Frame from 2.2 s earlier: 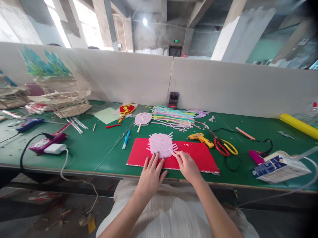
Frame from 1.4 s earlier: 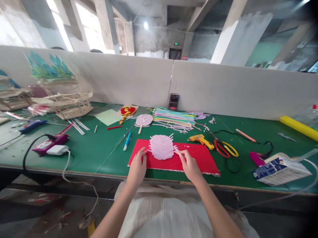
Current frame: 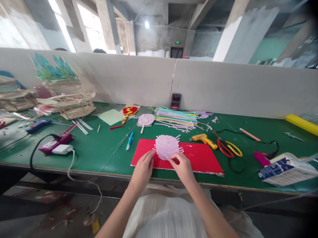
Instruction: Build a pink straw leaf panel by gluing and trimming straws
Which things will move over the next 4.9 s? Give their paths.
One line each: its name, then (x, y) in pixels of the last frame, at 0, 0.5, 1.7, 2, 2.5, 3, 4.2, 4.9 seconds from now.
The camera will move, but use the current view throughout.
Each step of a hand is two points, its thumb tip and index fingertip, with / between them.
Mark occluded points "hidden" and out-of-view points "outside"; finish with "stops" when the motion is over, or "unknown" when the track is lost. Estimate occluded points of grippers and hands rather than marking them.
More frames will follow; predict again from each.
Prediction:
yellow hot glue gun: (204, 139) (204, 139) (204, 139) (204, 139) (204, 139) (204, 139) (202, 139) (218, 122)
short pink straw piece: (172, 157) (168, 159) (167, 160) (167, 161) (167, 160) (167, 160) (173, 160) (173, 160)
left hand: (152, 159)/(157, 152) (154, 165)/(159, 155) (159, 170)/(163, 161) (159, 170)/(163, 161) (157, 169)/(162, 158) (158, 169)/(162, 159) (157, 168)/(162, 159) (164, 167)/(166, 158)
right hand: (170, 157)/(172, 162) (167, 160)/(170, 164) (171, 161)/(170, 164) (171, 162)/(170, 164) (171, 162)/(170, 164) (170, 162)/(170, 164) (202, 141)/(209, 141) (217, 122)/(218, 127)

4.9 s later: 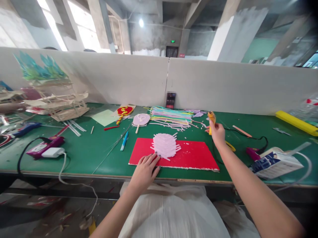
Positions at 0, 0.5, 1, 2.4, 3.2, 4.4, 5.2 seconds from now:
yellow hot glue gun: (212, 120) (200, 129) (189, 140) (178, 143) (184, 141) (184, 151) (182, 151)
left hand: (159, 167)/(160, 157) (158, 165)/(160, 157) (157, 154)/(158, 154) stops
right hand: (210, 120)/(211, 125) (194, 136)/(202, 133) (185, 146)/(192, 143) (178, 149)/(181, 145) (183, 147)/(189, 143) (188, 159)/(190, 151) (188, 159)/(187, 151)

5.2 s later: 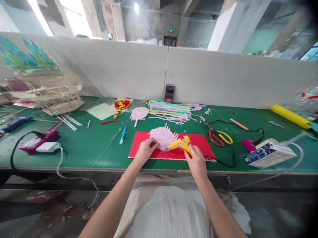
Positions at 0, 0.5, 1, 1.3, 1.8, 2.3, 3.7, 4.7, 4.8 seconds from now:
yellow hot glue gun: (182, 143) (183, 144) (187, 145) (188, 145) (200, 141) (204, 140) stops
left hand: (157, 145)/(157, 145) (157, 145)/(157, 146) (157, 145)/(157, 146) (157, 145)/(157, 145) (157, 145)/(157, 146) (161, 147)/(161, 149) (160, 147)/(162, 148) (162, 156)/(165, 152) (161, 156)/(165, 152)
right hand: (187, 151)/(186, 143) (188, 152)/(188, 144) (192, 152)/(191, 145) (193, 152)/(192, 145) (199, 147)/(205, 141) (190, 144)/(188, 142) (175, 148)/(173, 150) stops

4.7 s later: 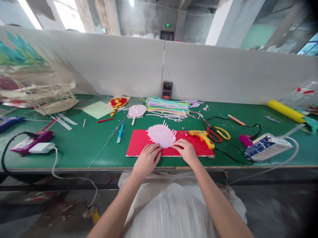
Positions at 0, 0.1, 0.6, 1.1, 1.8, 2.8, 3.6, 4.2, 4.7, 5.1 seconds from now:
left hand: (160, 153)/(163, 150) (159, 153)/(163, 150) (159, 154)/(163, 147) (161, 158)/(167, 146) (161, 155)/(163, 142) (161, 156)/(165, 147) (162, 156)/(165, 147) (163, 156)/(166, 147) (162, 156)/(164, 144) (163, 157)/(164, 146)

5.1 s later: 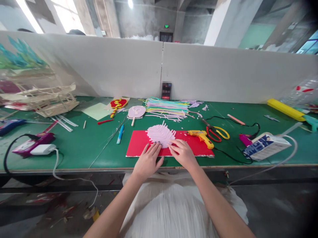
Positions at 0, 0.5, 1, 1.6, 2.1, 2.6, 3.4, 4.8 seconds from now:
red and yellow scissors: (214, 132) (214, 132) (214, 132) (214, 132) (214, 132) (214, 132) (214, 132) (180, 134)
left hand: (163, 157)/(163, 146) (162, 157)/(163, 147) (163, 157)/(162, 147) (163, 156)/(163, 148) (150, 146)/(151, 140) (151, 149)/(153, 142) (149, 149)/(151, 141) (137, 138)/(141, 136)
right hand: (171, 148)/(166, 147) (171, 148)/(166, 148) (171, 148)/(166, 149) (170, 148)/(166, 149) (181, 140)/(178, 137) (179, 143)/(176, 137) (194, 135)/(192, 133) (176, 135)/(177, 137)

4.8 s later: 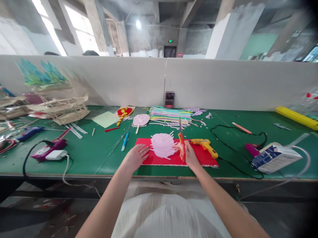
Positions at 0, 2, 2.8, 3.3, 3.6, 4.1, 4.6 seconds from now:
pink straw leaf panel: (163, 145) (154, 116) (163, 116) (163, 116) (160, 115) (154, 116) (161, 119)
red and yellow scissors: (182, 143) (182, 151) (177, 152) (178, 152) (177, 152) (178, 151) (179, 148)
left hand: (141, 146)/(145, 144) (153, 118)/(150, 117) (163, 121)/(160, 125) (163, 121)/(160, 125) (161, 120)/(157, 123) (154, 118)/(151, 122) (158, 122)/(156, 124)
right hand: (179, 143)/(179, 146) (177, 147)/(176, 152) (171, 146)/(170, 154) (172, 146)/(171, 154) (170, 147)/(171, 155) (172, 150)/(176, 150) (173, 148)/(179, 148)

